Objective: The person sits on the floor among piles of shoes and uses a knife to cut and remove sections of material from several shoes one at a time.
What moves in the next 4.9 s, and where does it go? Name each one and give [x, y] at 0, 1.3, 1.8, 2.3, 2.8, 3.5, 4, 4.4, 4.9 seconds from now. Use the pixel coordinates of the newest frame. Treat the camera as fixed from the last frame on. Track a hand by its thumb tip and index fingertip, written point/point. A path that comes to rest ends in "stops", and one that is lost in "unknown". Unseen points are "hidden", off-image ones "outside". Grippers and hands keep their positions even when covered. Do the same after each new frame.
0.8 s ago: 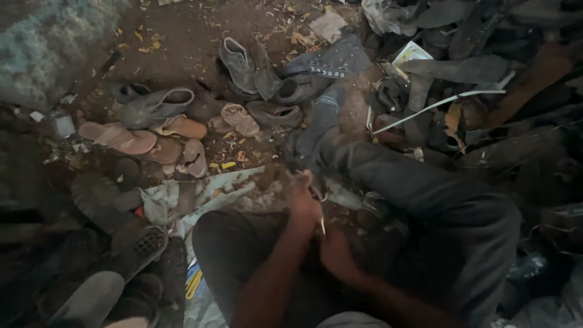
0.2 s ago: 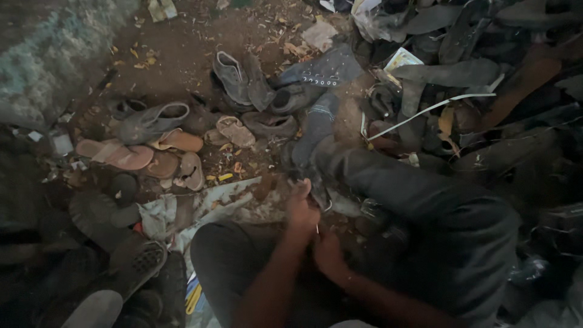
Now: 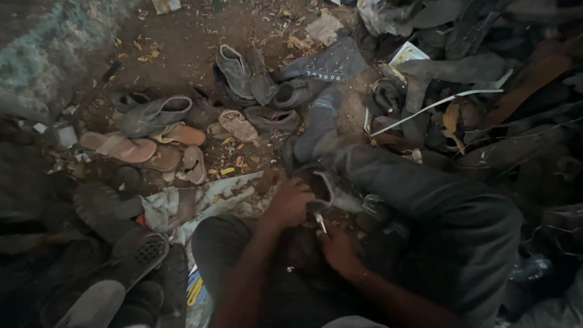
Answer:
knife: [321, 222] [329, 198] [322, 215] [318, 218] [325, 208] [320, 205] [315, 201] [314, 185] [306, 193]
dark shoe with pink-trimmed collar: [312, 189] [297, 175] [284, 174] [279, 171] [291, 169] [286, 170] [291, 172] [301, 165] [292, 163]
left hand: [308, 208]/[311, 198] [310, 169]/[306, 170] [293, 170]/[294, 173] [289, 172]/[287, 174] [302, 181]/[297, 170] [303, 176]/[301, 180] [299, 196]/[289, 188] [303, 185]/[299, 180] [293, 178]/[287, 184]
right hand: [318, 231]/[317, 224] [330, 203]/[329, 194] [319, 212]/[315, 204] [319, 230]/[325, 228] [322, 213]/[326, 203] [318, 207]/[318, 197] [309, 202]/[308, 191] [305, 182]/[305, 173] [306, 202]/[306, 192]

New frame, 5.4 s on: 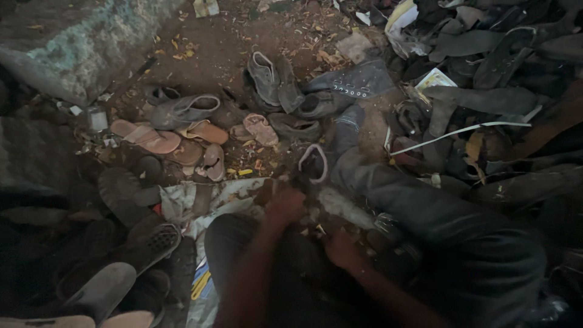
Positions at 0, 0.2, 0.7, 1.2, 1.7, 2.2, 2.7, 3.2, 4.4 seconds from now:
knife: [322, 231] [324, 225] [340, 221] [343, 199] [344, 224] [338, 238] [327, 237] [333, 198] hidden
dark shoe with pink-trimmed collar: [310, 173] [311, 173] [316, 173] [317, 166] [315, 170] [316, 174] [317, 175] [322, 173] [322, 173]
dark gray strip of shoe material: hidden hidden hidden hidden hidden hidden hidden [285, 163] [292, 188]
left hand: [307, 205]/[301, 200] [309, 205]/[305, 200] [328, 208]/[322, 203] [339, 183]/[331, 186] [333, 185]/[327, 188] [326, 179]/[319, 187] [307, 176]/[311, 175] [309, 188]/[293, 186] [305, 212]/[296, 216]
right hand: [319, 232]/[320, 225] [320, 227]/[321, 217] [340, 223]/[339, 218] [342, 203]/[337, 199] [354, 240]/[352, 234] [342, 254]/[346, 242] [325, 255]/[328, 256] [337, 214]/[336, 195] [339, 232]/[346, 233]

